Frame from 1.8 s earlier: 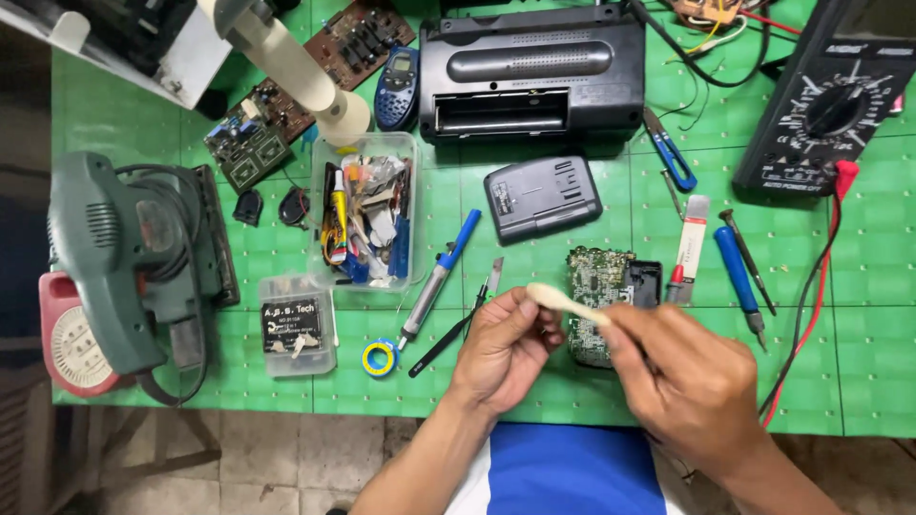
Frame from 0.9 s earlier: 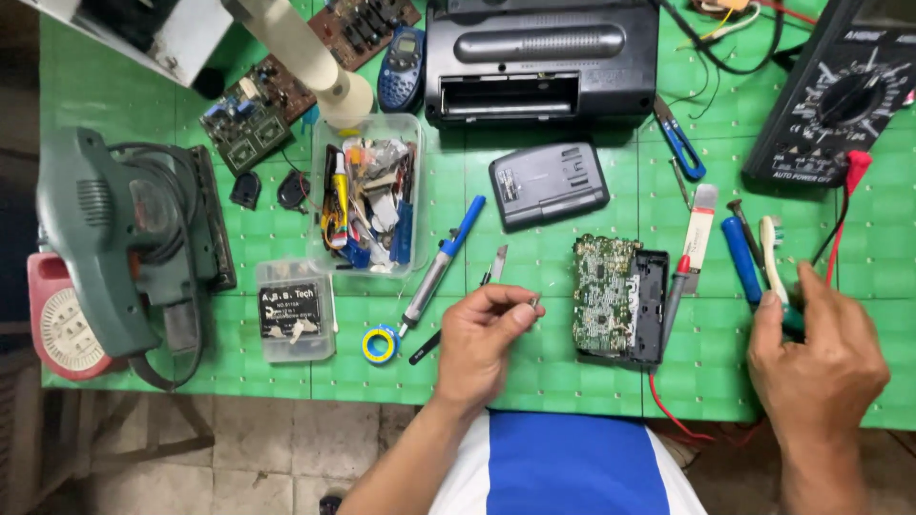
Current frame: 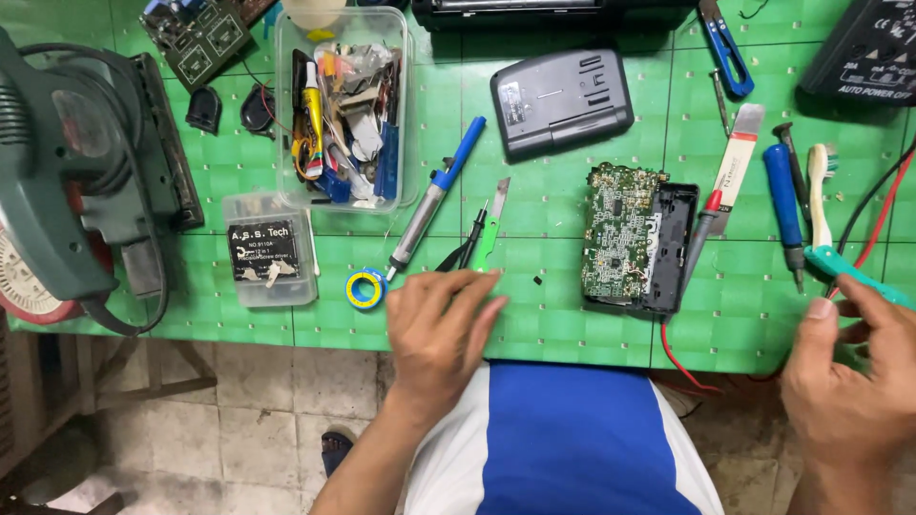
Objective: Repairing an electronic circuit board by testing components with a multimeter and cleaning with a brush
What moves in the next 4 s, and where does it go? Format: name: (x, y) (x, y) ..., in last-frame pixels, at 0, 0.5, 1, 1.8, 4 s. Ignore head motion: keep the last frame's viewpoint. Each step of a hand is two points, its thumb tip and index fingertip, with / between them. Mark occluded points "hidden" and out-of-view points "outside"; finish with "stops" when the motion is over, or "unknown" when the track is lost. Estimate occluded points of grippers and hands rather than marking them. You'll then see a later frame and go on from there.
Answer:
tiny black electronic component: (538, 280) (539, 278) (539, 276) hidden (542, 300)
left hand: (505, 296)/(493, 276) (539, 304)/(535, 280) (510, 293)/(509, 280) (471, 259)/(467, 253) (427, 386)/(319, 409)
right hand: (832, 305)/(849, 279) (604, 356)/(602, 340) (541, 304)/(547, 278) (555, 324)/(540, 302) (450, 472)/(418, 350)

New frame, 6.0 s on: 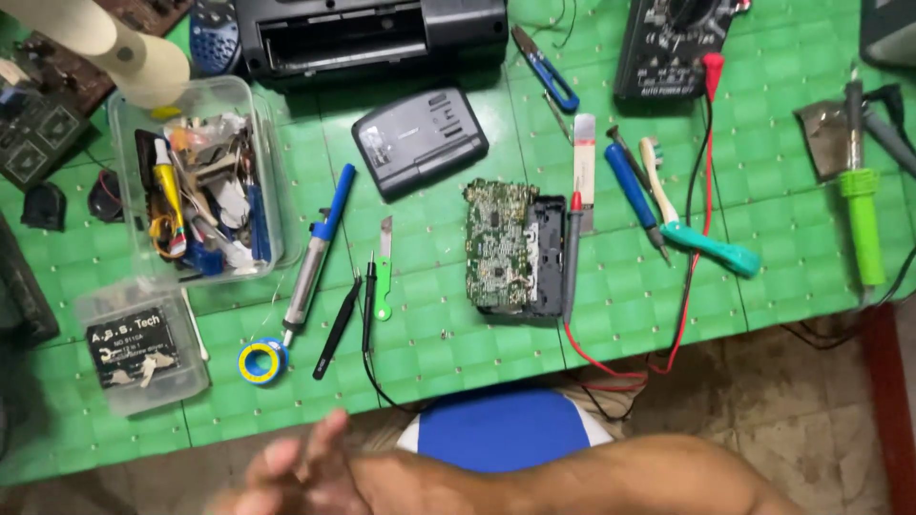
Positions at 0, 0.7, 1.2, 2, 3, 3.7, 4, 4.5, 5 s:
tiny black electronic component: (445, 335) (445, 335) (445, 335) (445, 335) (445, 335) (439, 339) (433, 333) stops
red and grey multimeter probe: (572, 250) (572, 250) (572, 250) (571, 257) (617, 418) (548, 414) (537, 413) (526, 415) (514, 402)
black multimeter probe: (368, 308) (368, 308) (368, 308) (377, 337) (377, 406) (414, 367) (402, 358) (381, 369) (398, 372)
left hand: outside/(267, 511) outside/(212, 492) (337, 375)/(331, 357) (369, 356)/(386, 336) (386, 410)/(390, 387) (426, 372)/(434, 351) (418, 371)/(420, 345) (391, 418)/(389, 366) (394, 401)/(396, 371)
right hand: outside/(323, 434) outside/(282, 458) (603, 328)/(601, 308) (578, 257)/(596, 218) (595, 432)/(593, 408) (523, 412)/(519, 385) (511, 419)/(506, 387) (486, 391)/(488, 366) (474, 376)/(483, 362)

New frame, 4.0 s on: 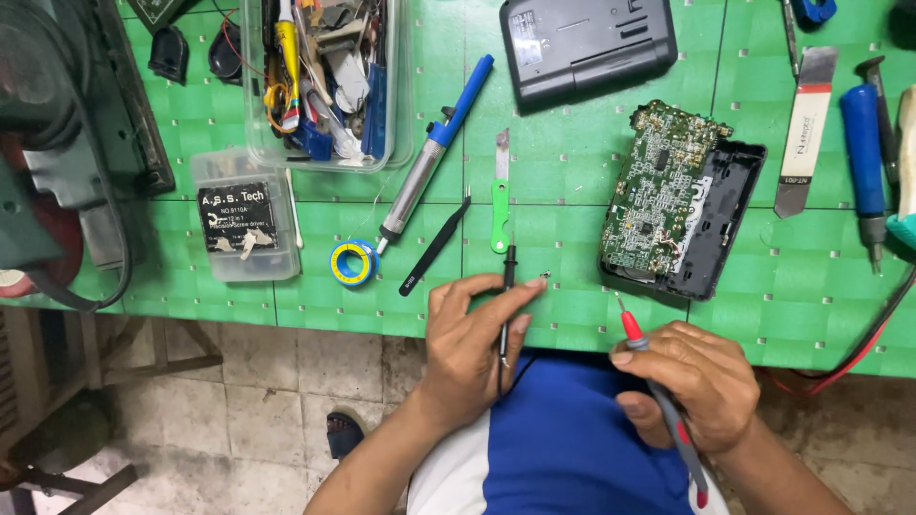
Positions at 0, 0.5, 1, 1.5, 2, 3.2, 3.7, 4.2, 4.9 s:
red and grey multimeter probe: (664, 402) (639, 397) (626, 379) (626, 373) stops
black multimeter probe: (507, 296) (484, 304) (498, 310) (505, 307) stops
left hand: (524, 315)/(533, 287) (492, 361)/(498, 303) (495, 342)/(502, 309) (499, 340)/(512, 309) stops
right hand: (626, 398)/(623, 360) (593, 356)/(603, 329) (582, 335)/(597, 324) (580, 334)/(595, 320) stops

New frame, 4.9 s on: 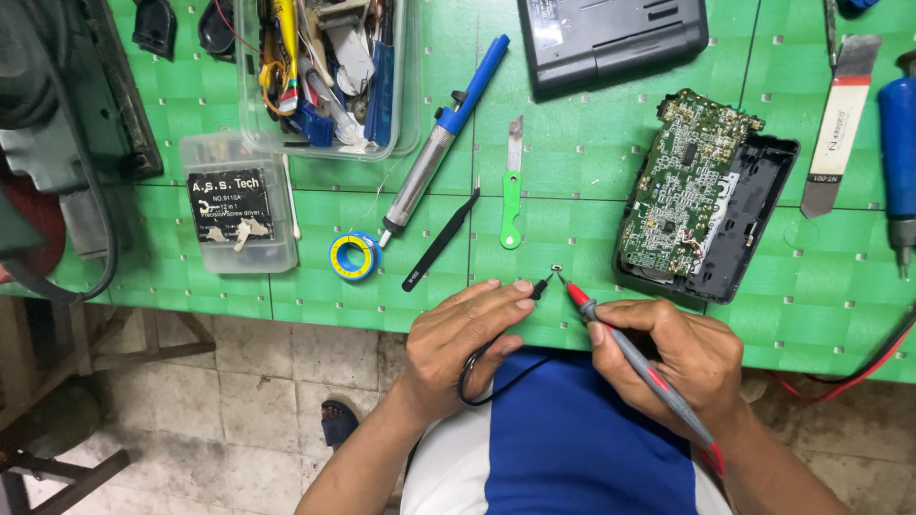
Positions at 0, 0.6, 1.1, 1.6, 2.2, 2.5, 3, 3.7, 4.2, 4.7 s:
red and grey multimeter probe: (647, 372) (650, 372) (649, 370) (649, 371) (649, 371) (649, 371) (651, 372) (614, 367) (560, 323) (558, 323)
black multimeter probe: (527, 302) (530, 299) (530, 299) (532, 299) (531, 300) (531, 300) (526, 300) (480, 294) (454, 291) (453, 286)
left hand: (514, 338)/(528, 305) (521, 334)/(532, 302) (517, 335)/(531, 302) (519, 333)/(533, 301) (519, 333)/(534, 302) (517, 329)/(534, 302) (511, 333)/(527, 303) (470, 343)/(491, 304) (467, 332)/(482, 305) (465, 336)/(481, 306)
right hand: (594, 328)/(606, 315) (596, 327)/(610, 313) (597, 327)/(608, 313) (597, 326)/(608, 312) (598, 325)/(609, 311) (598, 324)/(609, 311) (597, 327)/(611, 315) (575, 323)/(575, 304) (534, 275)/(549, 269) (538, 273)/(544, 271)

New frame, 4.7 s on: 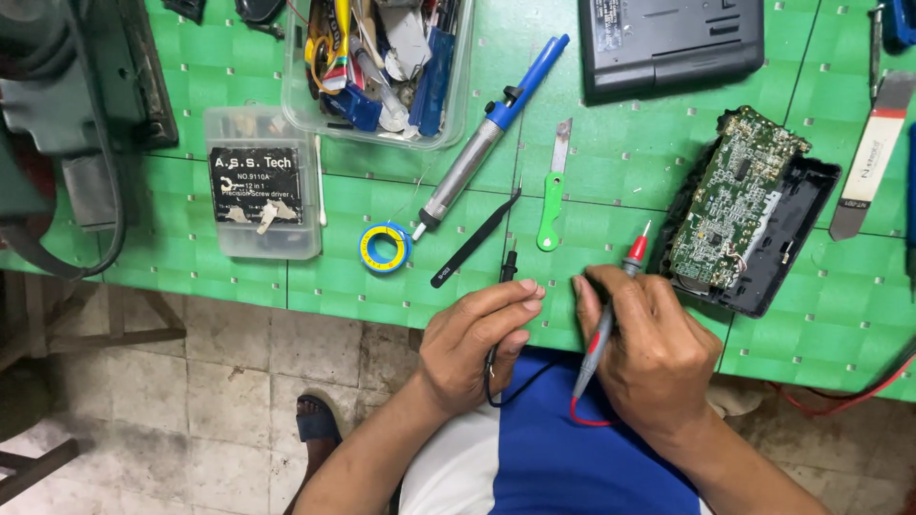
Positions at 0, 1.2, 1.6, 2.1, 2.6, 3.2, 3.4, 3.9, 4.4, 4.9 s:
red and grey multimeter probe: (603, 326) (652, 394) (656, 378) (657, 373) stops
black multimeter probe: (505, 283) (519, 305) (553, 302) (556, 300) stops
left hand: (518, 335)/(533, 305) (523, 374)/(542, 317) (548, 339)/(556, 302) (548, 334)/(561, 301) (551, 335)/(561, 302) stops
right hand: (584, 276)/(591, 273) (618, 347)/(647, 314) (610, 326)/(620, 306) (611, 321)/(625, 302) stops

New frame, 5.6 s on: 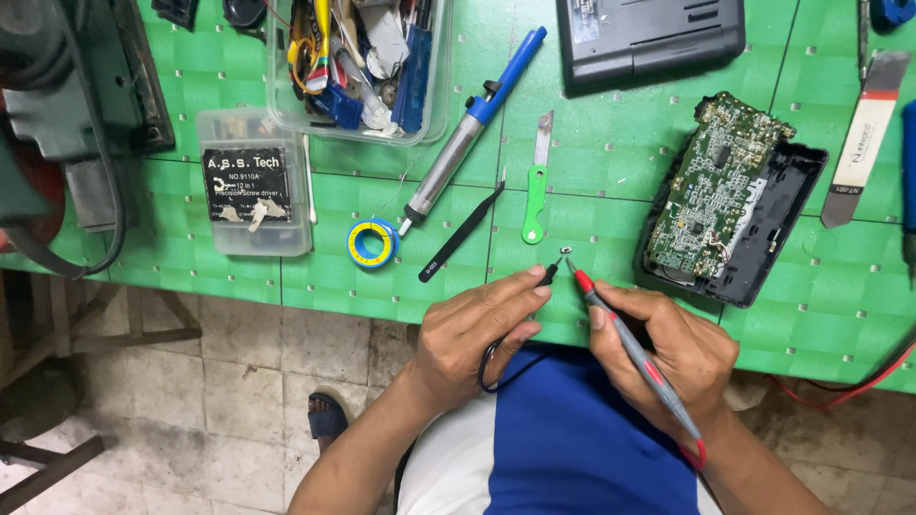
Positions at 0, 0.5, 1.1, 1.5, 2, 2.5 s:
red and grey multimeter probe: (641, 360) (641, 358) (641, 357) (640, 358) (642, 368) (875, 462)
black multimeter probe: (537, 288) (537, 286) (538, 285) (537, 285) (510, 289) (810, 406)
left hand: (533, 321)/(544, 291) (531, 323)/(543, 290) (534, 322)/(547, 290) (534, 320)/(546, 288) (510, 344)/(526, 303) (799, 476)/(803, 447)
right hand: (596, 311)/(606, 289) (596, 309)/(605, 286) (597, 307)/(604, 286) (597, 306)/(605, 285) (597, 323)/(610, 295) (806, 426)/(814, 370)

